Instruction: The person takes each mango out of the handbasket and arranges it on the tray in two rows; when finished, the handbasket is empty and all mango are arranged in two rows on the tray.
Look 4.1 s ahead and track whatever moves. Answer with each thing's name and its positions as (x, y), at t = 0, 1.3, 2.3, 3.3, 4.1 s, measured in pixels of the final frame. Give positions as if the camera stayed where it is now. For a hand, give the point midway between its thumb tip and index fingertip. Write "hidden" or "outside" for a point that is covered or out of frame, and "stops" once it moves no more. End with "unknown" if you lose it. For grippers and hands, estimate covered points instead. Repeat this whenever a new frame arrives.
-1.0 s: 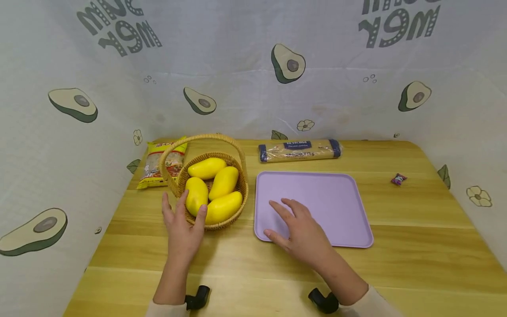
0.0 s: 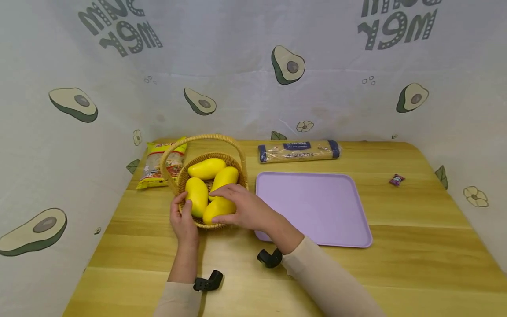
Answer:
yellow mango: (219, 210) (216, 209) (214, 208) (256, 213) (271, 190)
right hand: (219, 210) (219, 210) (221, 208) (264, 212) (285, 178)

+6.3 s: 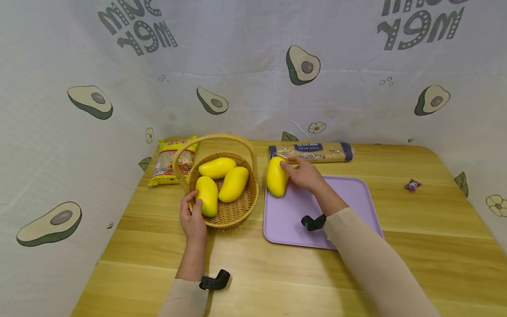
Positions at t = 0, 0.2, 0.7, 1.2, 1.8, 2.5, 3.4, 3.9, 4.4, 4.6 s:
right hand: (294, 161) (299, 156) (292, 166) (265, 203) (222, 195) (214, 189) (212, 191) stops

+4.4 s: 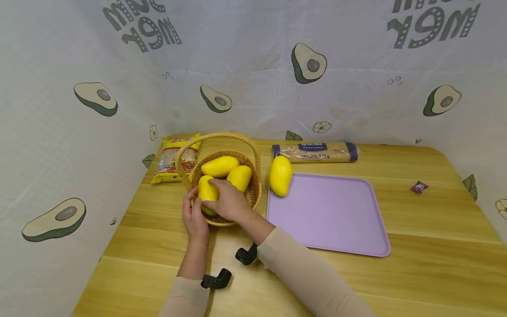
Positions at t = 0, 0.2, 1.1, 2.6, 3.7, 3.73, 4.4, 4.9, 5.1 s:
yellow mango: (208, 195) (208, 195) (217, 194) (288, 195) (327, 171) (327, 171) (326, 178) (325, 182) (325, 183)
right hand: (214, 191) (214, 192) (225, 193) (297, 194) (338, 168) (338, 168) (336, 174) (334, 178) (335, 178)

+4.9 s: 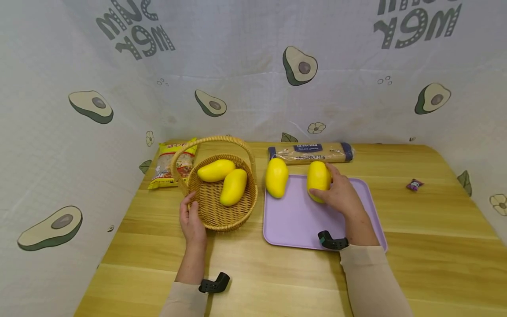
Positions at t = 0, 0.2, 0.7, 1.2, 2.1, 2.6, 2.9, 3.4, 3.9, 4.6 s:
right hand: (329, 177) (330, 178) (332, 178) (335, 177) (302, 185) (259, 205) (242, 203) (231, 181) (229, 178) (229, 176)

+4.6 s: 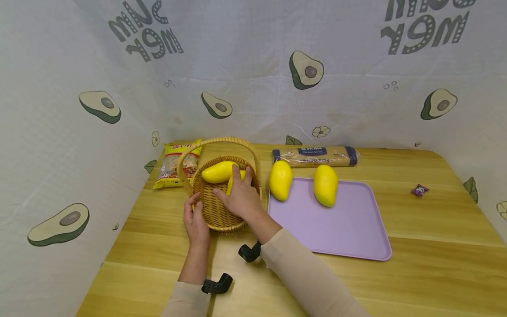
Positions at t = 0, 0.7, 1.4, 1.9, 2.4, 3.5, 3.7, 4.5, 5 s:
yellow mango: (234, 184) (233, 183) (233, 184) (229, 183) (229, 196) (275, 206) (278, 206) (284, 207) (282, 213)
right hand: (234, 177) (235, 182) (236, 182) (235, 180) (232, 195) (277, 198) (281, 196) (292, 198) (293, 205)

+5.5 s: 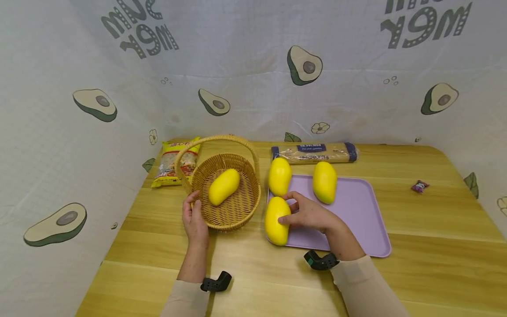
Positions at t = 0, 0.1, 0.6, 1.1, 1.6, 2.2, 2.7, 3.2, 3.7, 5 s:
right hand: (290, 212) (290, 212) (290, 213) (291, 215) (292, 214) (296, 201) (258, 207) (231, 195) (230, 172) (231, 174)

